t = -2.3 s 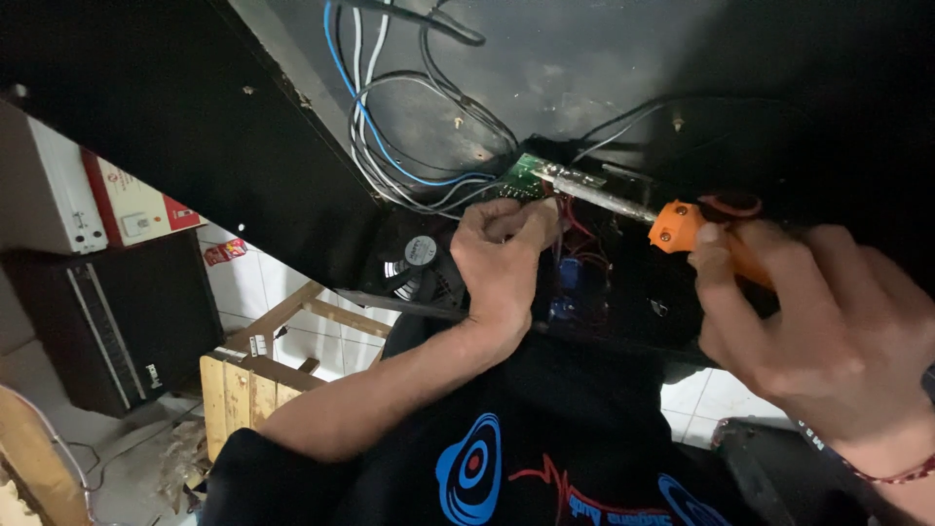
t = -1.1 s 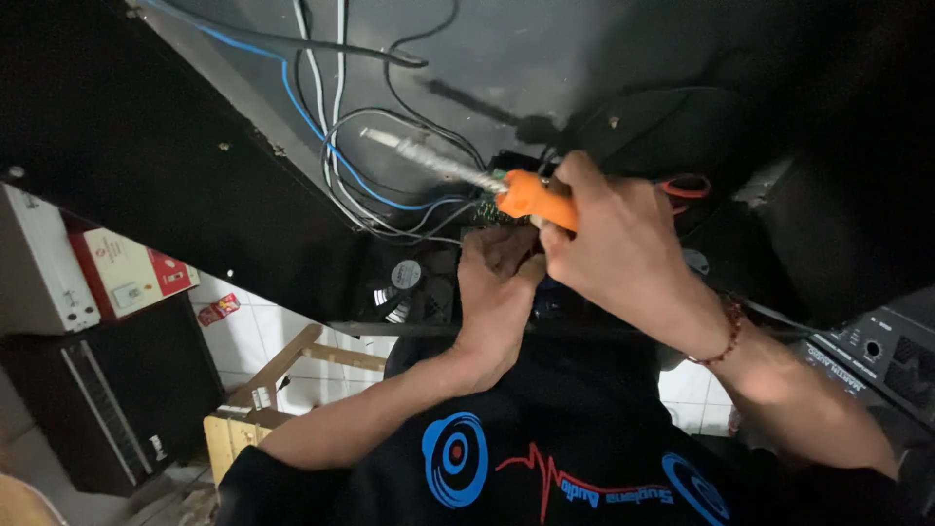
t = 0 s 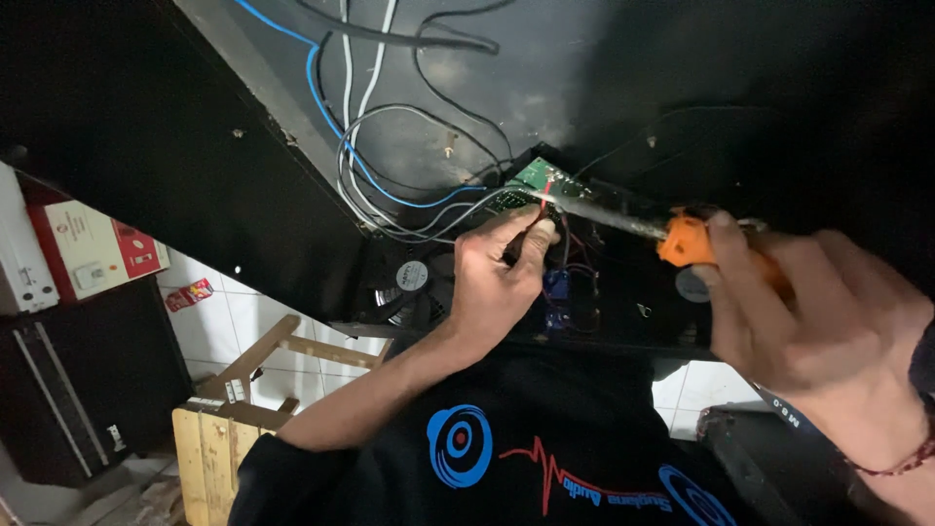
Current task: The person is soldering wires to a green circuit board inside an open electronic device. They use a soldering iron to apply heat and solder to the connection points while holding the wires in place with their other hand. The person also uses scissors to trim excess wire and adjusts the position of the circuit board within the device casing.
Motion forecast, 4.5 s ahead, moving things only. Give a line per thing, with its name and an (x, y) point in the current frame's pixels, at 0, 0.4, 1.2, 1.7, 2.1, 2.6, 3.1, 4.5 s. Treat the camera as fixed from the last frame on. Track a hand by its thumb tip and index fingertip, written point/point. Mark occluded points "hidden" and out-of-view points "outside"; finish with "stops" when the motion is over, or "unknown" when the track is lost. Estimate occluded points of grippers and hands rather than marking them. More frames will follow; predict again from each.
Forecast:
orange-handled soldering iron: (684, 240) (696, 230) (688, 227) (685, 228) (682, 228) (682, 234) (747, 228) (714, 271)
green circuit board: (536, 187) (542, 184) (539, 183) (536, 188) (535, 188) (535, 190) (537, 198) (552, 202)
thin red wire: (544, 205) (545, 201) (543, 199) (543, 202) (540, 202) (538, 205) (491, 228) (493, 229)
thick red wire: (570, 234) (570, 234) (570, 234) (570, 234) (570, 234) (570, 234) (570, 234) (582, 219)
left hand: (549, 227)/(561, 225) (545, 223)/(564, 232) (543, 217)/(560, 230) (534, 224)/(547, 247) (536, 224)/(550, 242) (537, 223)/(549, 244) (516, 245)/(522, 238) (586, 246)/(597, 236)
right hand: (710, 260)/(714, 218) (719, 249)/(723, 227) (707, 251)/(717, 219) (708, 245)/(713, 216) (707, 255)/(713, 221) (713, 251)/(715, 229) (761, 270)/(792, 246) (731, 281)/(742, 266)

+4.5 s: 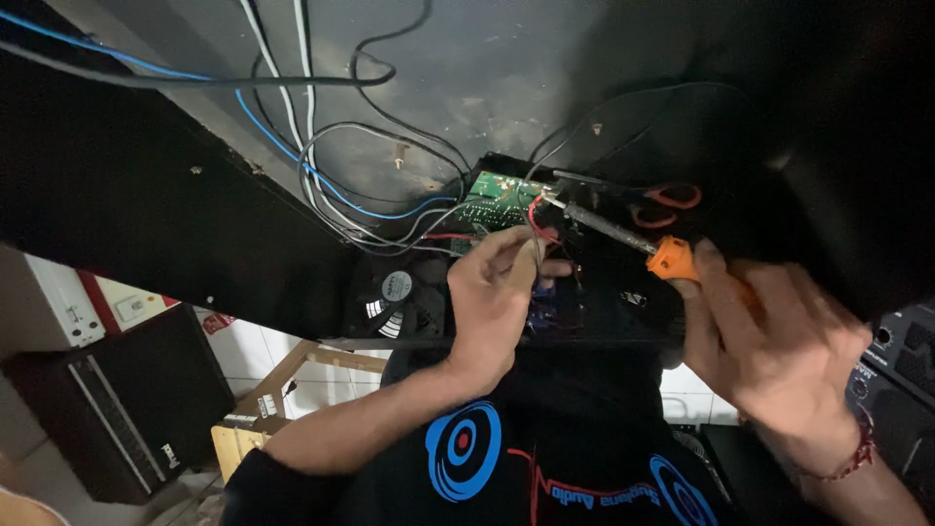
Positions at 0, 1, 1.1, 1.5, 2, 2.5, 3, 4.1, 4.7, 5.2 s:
orange-handled soldering iron: (671, 259) (660, 255) (660, 255) (656, 255) (658, 256) (658, 258) (657, 257) (655, 259) (659, 258) (644, 254)
thick red wire: (533, 218) (524, 212) (524, 212) (522, 212) (522, 211) (521, 211) (522, 212) (519, 214) (511, 217) (478, 213)
left hand: (537, 245)/(550, 233) (531, 231)/(543, 226) (531, 231)/(543, 227) (530, 229)/(543, 227) (528, 229)/(541, 225) (529, 229)/(541, 227) (528, 230)/(540, 227) (528, 235)/(535, 229) (520, 239)/(530, 237) (496, 236)/(502, 229)
right hand: (688, 268)/(698, 251) (675, 267)/(685, 244) (677, 267)/(686, 248) (673, 269)/(683, 249) (668, 269)/(683, 248) (670, 271)/(683, 250) (669, 272)/(683, 246) (669, 274)/(679, 250) (675, 270)/(684, 247) (659, 270)/(672, 246)

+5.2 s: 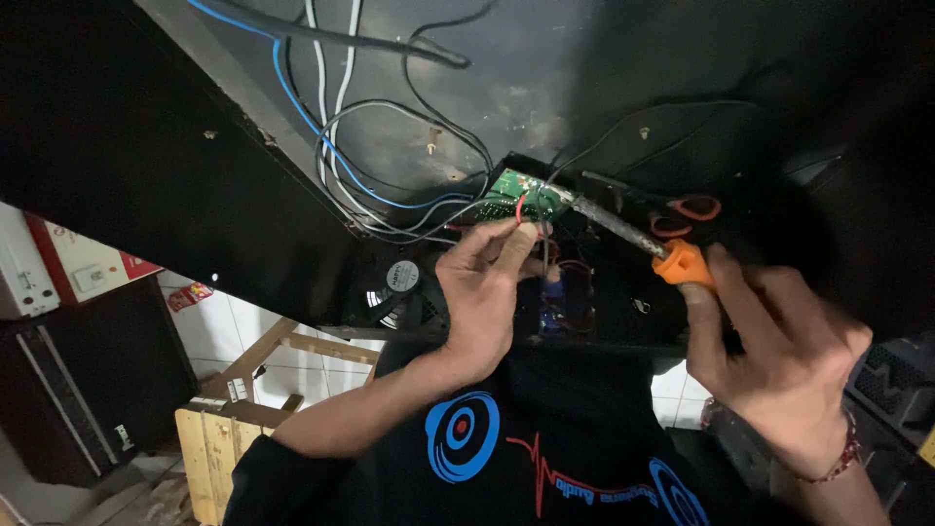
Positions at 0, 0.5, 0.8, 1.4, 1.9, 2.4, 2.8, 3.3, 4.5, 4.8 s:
orange-handled soldering iron: (679, 263) (663, 262) (653, 260) (653, 249) (652, 252) (650, 250) (649, 249) (645, 250) stops
left hand: (529, 234)/(537, 227) (521, 233)/(524, 220) (520, 233)/(525, 219) (516, 230)/(520, 218) (514, 226)/(518, 215) (512, 223)/(516, 211) stops
right hand: (694, 280)/(710, 258) (676, 280)/(693, 257) (668, 279)/(684, 256) (668, 266)/(680, 246) (668, 268)/(680, 251) (661, 274)/(680, 248) (659, 270)/(675, 250) (657, 268)/(673, 246) (652, 271)/(672, 251) (651, 262)/(672, 273)

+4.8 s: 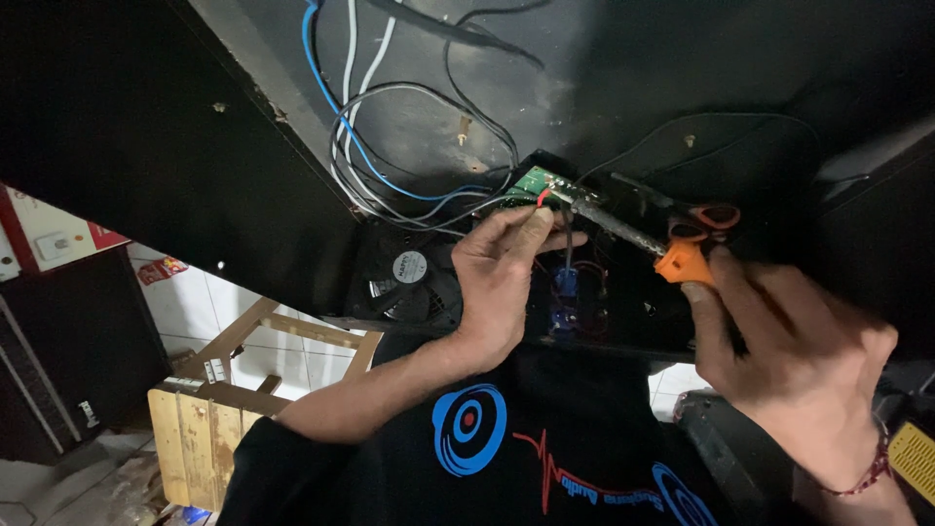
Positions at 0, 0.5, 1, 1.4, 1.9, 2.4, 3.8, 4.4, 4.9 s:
right hand: (689, 274)/(711, 287) (690, 278)/(715, 297) (692, 277)/(709, 279) (700, 266)/(724, 290) (709, 257)/(729, 296) (707, 264)/(724, 287) (713, 272)/(733, 274) (725, 266)/(736, 283) (705, 275)/(743, 268)

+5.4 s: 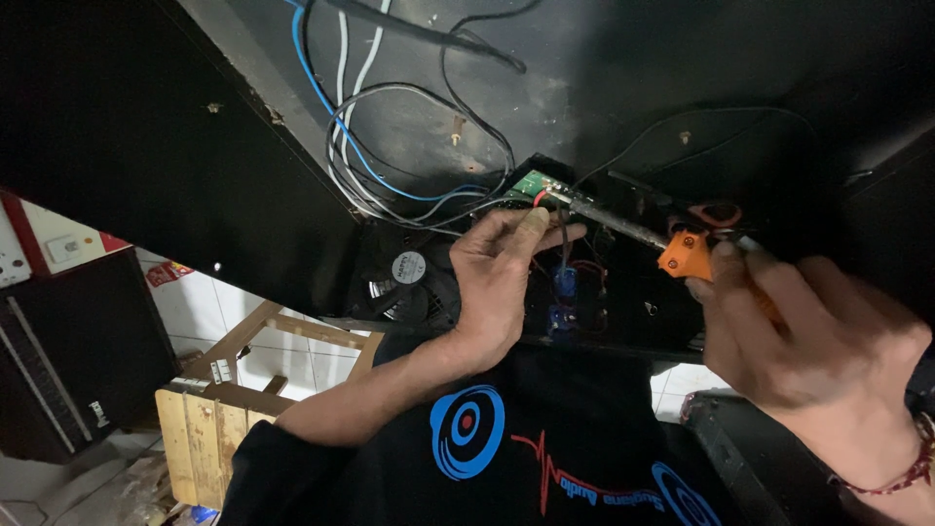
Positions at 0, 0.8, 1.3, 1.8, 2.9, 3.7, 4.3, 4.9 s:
orange-handled soldering iron: (684, 256) (685, 257) (729, 250) (772, 245) (770, 241) (783, 249) (764, 251) (756, 249)
thin red wire: hidden hidden hidden hidden hidden (517, 223) (536, 238) (549, 259)
left hand: (540, 217)/(550, 218) (542, 217)/(553, 216) (544, 216)/(553, 220) (549, 214)/(558, 219) (551, 213)/(559, 213) (509, 287)/(511, 249) (515, 258)/(518, 216) (524, 281)/(542, 258)
right hand: (691, 276)/(727, 273) (702, 260)/(730, 275) (719, 276)/(758, 299) (775, 258)/(790, 299) (774, 251)/(782, 293) (789, 261)/(795, 299) (764, 269)/(814, 263) (753, 274)/(801, 270)

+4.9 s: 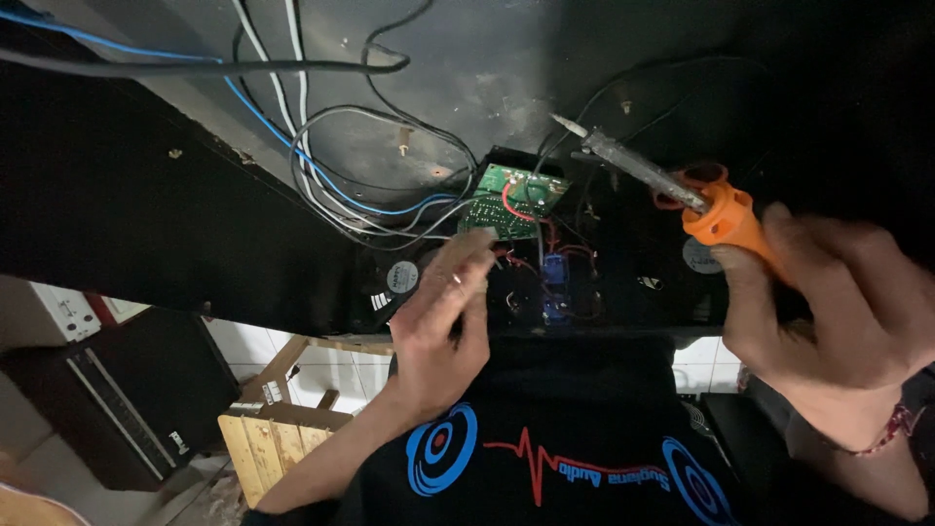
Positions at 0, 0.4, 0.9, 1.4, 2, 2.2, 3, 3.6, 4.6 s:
orange-handled soldering iron: (717, 213) (717, 219) (714, 220) (712, 219) (719, 237) (718, 245) (701, 251) (690, 250) (691, 249)
thin red wire: (504, 256) (517, 266) (522, 271) (483, 260) (527, 242) (552, 229) (549, 206) stops
left hand: (485, 280)/(493, 257) (509, 277)/(514, 259) (515, 289)/(525, 284) (491, 282)/(490, 269) (522, 267)/(531, 263) (542, 249)/(551, 263) (542, 226)/(548, 256) stops
right hand: (719, 239)/(765, 229) (725, 232)/(767, 220) (726, 233)/(760, 226) (723, 234)/(756, 230) (728, 244)/(742, 271) (720, 253)/(735, 287) (710, 262)/(733, 257) (700, 264)/(722, 251) (702, 256)/(717, 254)

